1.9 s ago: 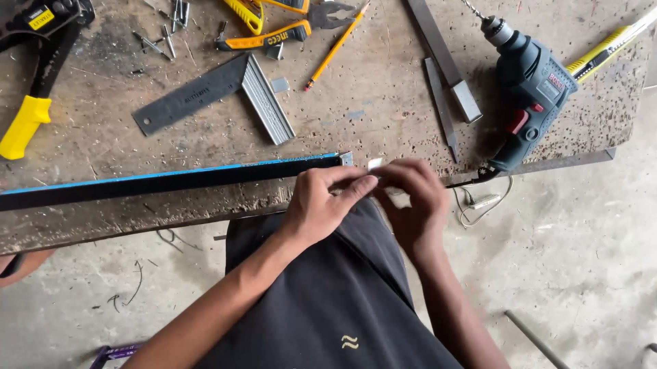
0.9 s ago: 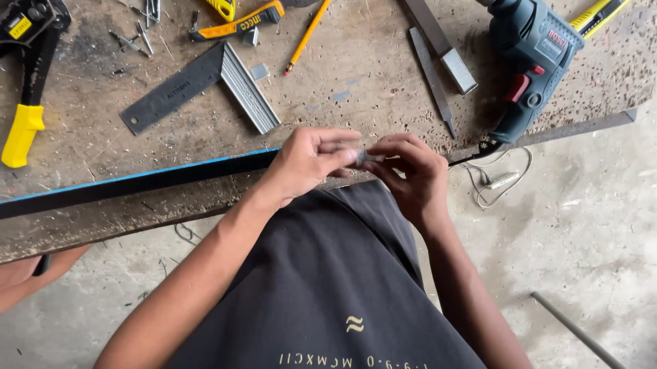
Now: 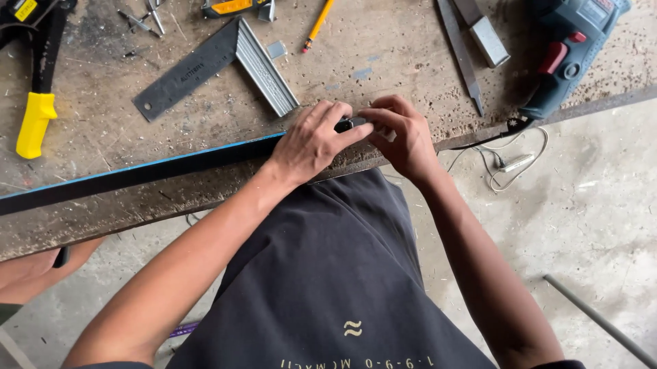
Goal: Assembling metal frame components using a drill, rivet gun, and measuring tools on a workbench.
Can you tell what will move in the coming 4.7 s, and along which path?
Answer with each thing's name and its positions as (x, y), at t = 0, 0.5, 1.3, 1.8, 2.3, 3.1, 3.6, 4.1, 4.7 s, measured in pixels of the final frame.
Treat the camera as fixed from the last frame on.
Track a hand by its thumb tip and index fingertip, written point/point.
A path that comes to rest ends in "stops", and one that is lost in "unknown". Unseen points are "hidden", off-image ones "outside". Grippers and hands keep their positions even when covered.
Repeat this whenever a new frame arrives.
long black aluminium bar with blue film: (154, 170) (130, 203) (39, 220) (61, 218) (82, 192) (262, 65) (260, 78) (265, 90) (280, 113)
black rivet gun with yellow handles: (41, 56) (41, 56) (41, 56) (31, 58) (500, 151) (462, 151) (426, 144) (429, 146) (426, 139)
small silver corner bracket: (357, 123) (361, 149) hidden hidden hidden hidden hidden hidden hidden
left hand: (350, 126)/(367, 125) (347, 159)/(384, 159) (365, 125)/(366, 129) (311, 119)/(321, 105) (342, 128)/(356, 118) (403, 21)/outside (446, 17)/outside (462, 46)/(482, 0) (511, 58)/outside
right hand: (368, 137)/(361, 113) (375, 160)/(364, 138) (58, 47)/outside outside (390, 202)/(428, 115) (517, 203)/(464, 146) (466, 186)/(424, 142) (434, 176)/(416, 157) (386, 145)/(407, 123)

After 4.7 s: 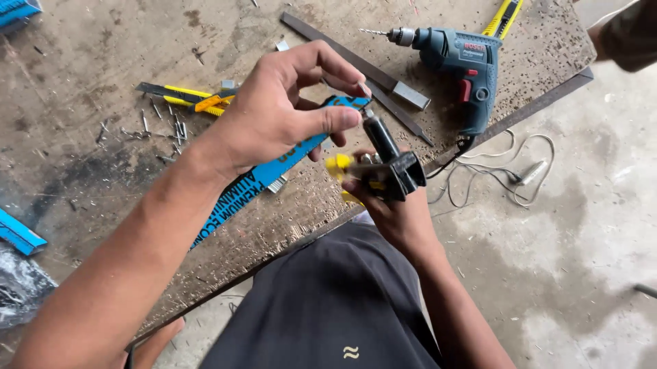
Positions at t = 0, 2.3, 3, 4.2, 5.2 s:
long black aluminium bar with blue film: (246, 184) (235, 134) (179, 157) (293, 171) (293, 171)
black rivet gun with yellow handles: (384, 174) (337, 116) (319, 126) outside hidden
left hand: (361, 114)/(353, 84) (295, 88)/(294, 65) (274, 51)/(276, 31) (157, 367)/(135, 358) unknown
right hand: (340, 187)/(354, 167) (327, 134)/(337, 101) (288, 126)/(299, 140) (153, 106)/(151, 122) (93, 119)/(82, 117)

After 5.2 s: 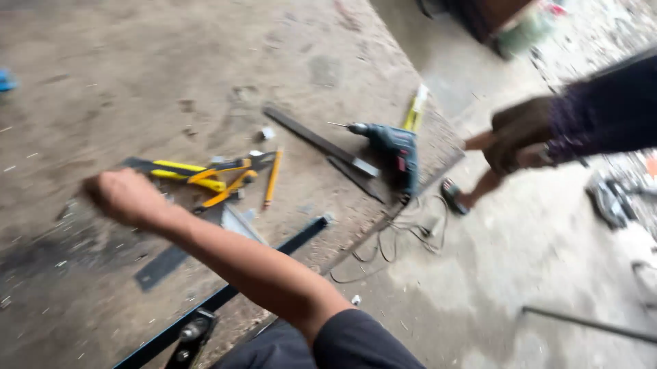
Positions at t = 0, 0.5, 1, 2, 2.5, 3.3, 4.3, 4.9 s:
long black aluminium bar with blue film: (221, 297) (221, 297) (221, 297) (221, 297) (186, 329) (204, 323) (214, 312) (210, 317)
black rivet gun with yellow handles: hidden hidden hidden (364, 171) (325, 161) stops
right hand: (106, 205)/(94, 204) (403, 248)/(389, 242) (422, 211)/(418, 214) (361, 203)/(368, 167) (342, 197)/(341, 182) (339, 226)/(339, 222) (348, 228)/(349, 215) (337, 225)/(337, 220)

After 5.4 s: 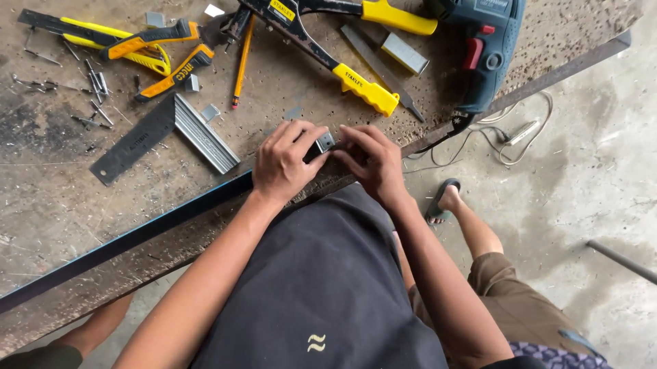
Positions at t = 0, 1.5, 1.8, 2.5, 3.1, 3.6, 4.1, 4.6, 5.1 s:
long black aluminium bar with blue film: (154, 228) (156, 201) (155, 197) (152, 203) (161, 201) (184, 190) (179, 193) (176, 191) (173, 197)
blue Bosch electric drill: (488, 29) hidden hidden (327, 201) (334, 193) (332, 174) (313, 158) (331, 201) (331, 191)
small silver corner bracket: (324, 141) (320, 147) (322, 145) (313, 150) stops
left hand: (329, 151)/(326, 132) (323, 148)/(316, 136) (324, 145)/(318, 133) (307, 141)/(312, 137) (309, 146)/(312, 141) (304, 143)/(319, 135) (316, 150)/(321, 137) (318, 140)/(320, 136) (303, 140)/(318, 136)

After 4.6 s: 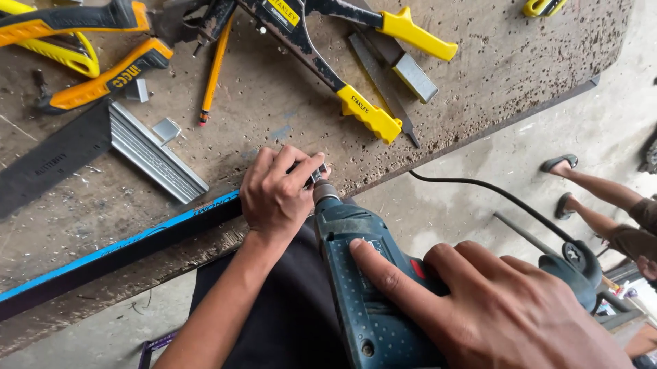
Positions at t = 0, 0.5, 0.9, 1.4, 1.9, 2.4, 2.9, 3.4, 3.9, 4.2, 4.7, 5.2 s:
long black aluminium bar with blue film: (133, 249) (127, 251) (114, 255) (99, 263) (128, 254) (118, 308) (159, 308) (151, 334) (138, 357) outside outside (118, 347)
blue Bosch electric drill: (375, 282) (386, 280) (383, 267) (392, 286) (468, 132) (524, 16) (501, 44) (523, 25) (523, 25) (523, 25) (523, 25) (525, 18)
small silver corner bracket: (319, 172) (315, 173) (314, 172) (313, 173) (315, 165) (340, 201) (345, 220) (352, 249) (344, 244) (376, 254) (399, 258) (344, 213)
left hand: (323, 166)/(321, 155) (297, 157)/(318, 156) (294, 166)/(313, 157) (310, 168)/(313, 160) (328, 171)/(314, 134) (349, 200)/(336, 189) (340, 232)/(359, 228) (345, 246)/(352, 238) (345, 249)/(344, 238) (379, 257)/(376, 245) (405, 254)/(397, 246) (351, 214)/(348, 208)
right hand: (433, 314)/(366, 238) (462, 296)/(370, 234) (473, 274)/(364, 228) (460, 347)/(399, 250) unknown

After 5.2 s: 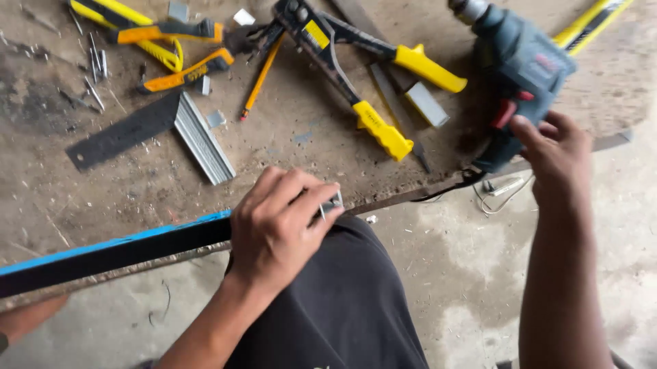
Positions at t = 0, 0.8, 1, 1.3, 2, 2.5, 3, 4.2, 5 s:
long black aluminium bar with blue film: (128, 251) (188, 226) (195, 224) (91, 230) (128, 227) (128, 227) (120, 228) (72, 238) (163, 177)
black rivet gun with yellow handles: (354, 67) (354, 67) (354, 67) (354, 67) (354, 67) (354, 67) (354, 67) (361, 48) (378, 312)
blue Bosch electric drill: (526, 74) (625, 198) outside (485, 283) (407, 246) (372, 239) (574, 230) (541, 29) (541, 29)
small silver corner bracket: (334, 201) (336, 178) (336, 174) (337, 169) (335, 176) (331, 177) (327, 178) (324, 173) hidden

